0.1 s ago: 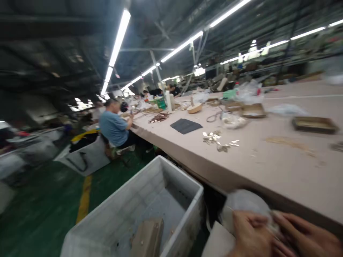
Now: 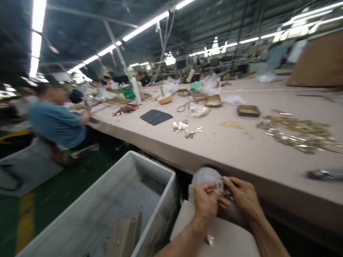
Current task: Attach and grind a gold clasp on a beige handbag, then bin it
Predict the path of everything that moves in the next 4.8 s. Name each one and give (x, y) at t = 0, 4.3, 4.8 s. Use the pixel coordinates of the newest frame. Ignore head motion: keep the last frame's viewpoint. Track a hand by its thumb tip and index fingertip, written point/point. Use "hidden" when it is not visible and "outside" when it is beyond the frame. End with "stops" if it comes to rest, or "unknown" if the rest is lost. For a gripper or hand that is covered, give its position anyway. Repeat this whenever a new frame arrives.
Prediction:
gold clasp: hidden (202, 131) (217, 147)
right hand: (223, 178)/(221, 183) (203, 131)/(204, 130) (215, 146)/(216, 140)

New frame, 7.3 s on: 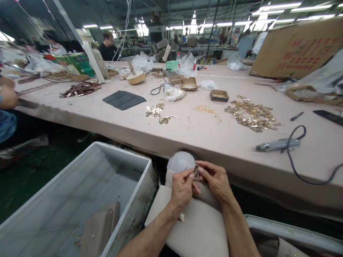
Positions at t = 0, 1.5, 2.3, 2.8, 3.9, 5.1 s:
left hand: (195, 173)/(201, 173) (200, 177)/(202, 173) (200, 177)/(203, 175) (199, 177)/(202, 174) (199, 175)/(200, 174) (201, 180)/(201, 172)

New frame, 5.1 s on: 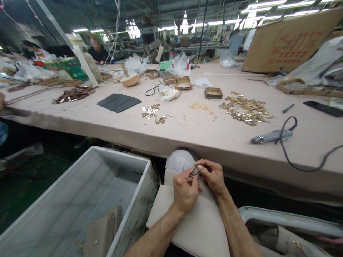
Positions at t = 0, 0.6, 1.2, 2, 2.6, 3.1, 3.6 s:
beige handbag: (193, 220) (194, 219) (192, 218) (190, 219) (188, 200) (204, 191) (202, 193)
gold clasp: (195, 172) (198, 170) (197, 168) (193, 169) (191, 169) (190, 167) (187, 168)
grey corded rotary tool: (272, 136) (272, 136) (272, 136) (272, 136) (272, 136) (275, 135) (267, 129)
left hand: (199, 175)/(199, 168) (199, 170)/(201, 170) (197, 169)/(198, 170) (194, 170)/(196, 169) (195, 167)/(197, 175) (193, 169)/(193, 172) (190, 170)/(191, 174)
right hand: (198, 166)/(196, 166) (200, 168)/(197, 166) (198, 172)/(196, 165) (194, 172)/(192, 164) (191, 167)/(188, 167) (262, 134)/(262, 140) (268, 125)/(272, 126)

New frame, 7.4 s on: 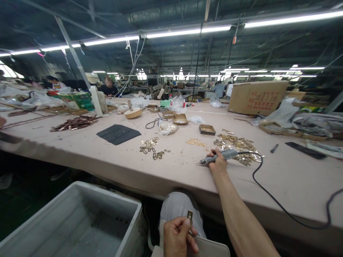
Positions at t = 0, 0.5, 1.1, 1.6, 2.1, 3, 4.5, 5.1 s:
beige handbag: (203, 248) outside outside outside outside outside outside outside
gold clasp: (190, 216) (193, 223) (193, 224) (192, 226) (195, 228) (189, 224) (190, 221) (192, 221)
grey corded rotary tool: (219, 157) (231, 196) (227, 203) (218, 206) (229, 204) (219, 160) (220, 160) (235, 180)
left hand: (192, 217)/(195, 231) (195, 223)/(200, 237) (195, 225)/(201, 242) (195, 225)/(200, 243) (195, 227)/(199, 246) (195, 229)/(196, 236) (196, 227)/(196, 230) (192, 226)/(199, 233)
right hand: (217, 144)/(218, 151) (217, 183)/(221, 187) (208, 192)/(212, 195) (194, 204)/(204, 208) (211, 218)/(214, 218) (219, 149)/(219, 153) (220, 150)/(221, 156) (228, 167)/(231, 169)

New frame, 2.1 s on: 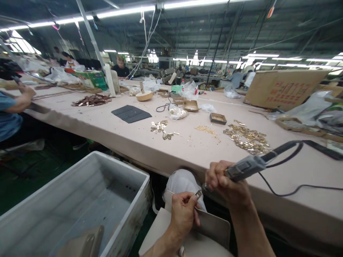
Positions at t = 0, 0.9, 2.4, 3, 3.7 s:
beige handbag: (197, 238) (199, 220) (201, 218) (194, 249) (195, 251)
grey corded rotary tool: (237, 172) (228, 146) (229, 145) (241, 161) (234, 185)
left hand: (199, 193)/(200, 207) (198, 194)/(198, 201) (199, 194)/(198, 197) (196, 192)/(201, 199) (197, 193)/(202, 199)
right hand: (219, 180)/(220, 183) (229, 135)/(228, 140) (230, 137)/(230, 142) (236, 150)/(239, 152) (220, 174)/(224, 178)

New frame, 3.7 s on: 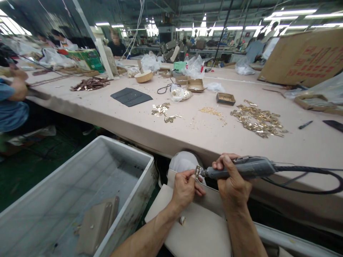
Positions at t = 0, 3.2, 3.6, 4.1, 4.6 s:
grey corded rotary tool: (240, 168) (289, 159) stops
left hand: (198, 174)/(203, 179) (223, 203)/(230, 204) (226, 203)/(233, 206) (229, 206)/(233, 205) (236, 213)/(236, 209)
right hand: (223, 156)/(228, 160) (276, 154)/(278, 155) (289, 172)/(289, 169) outside unknown

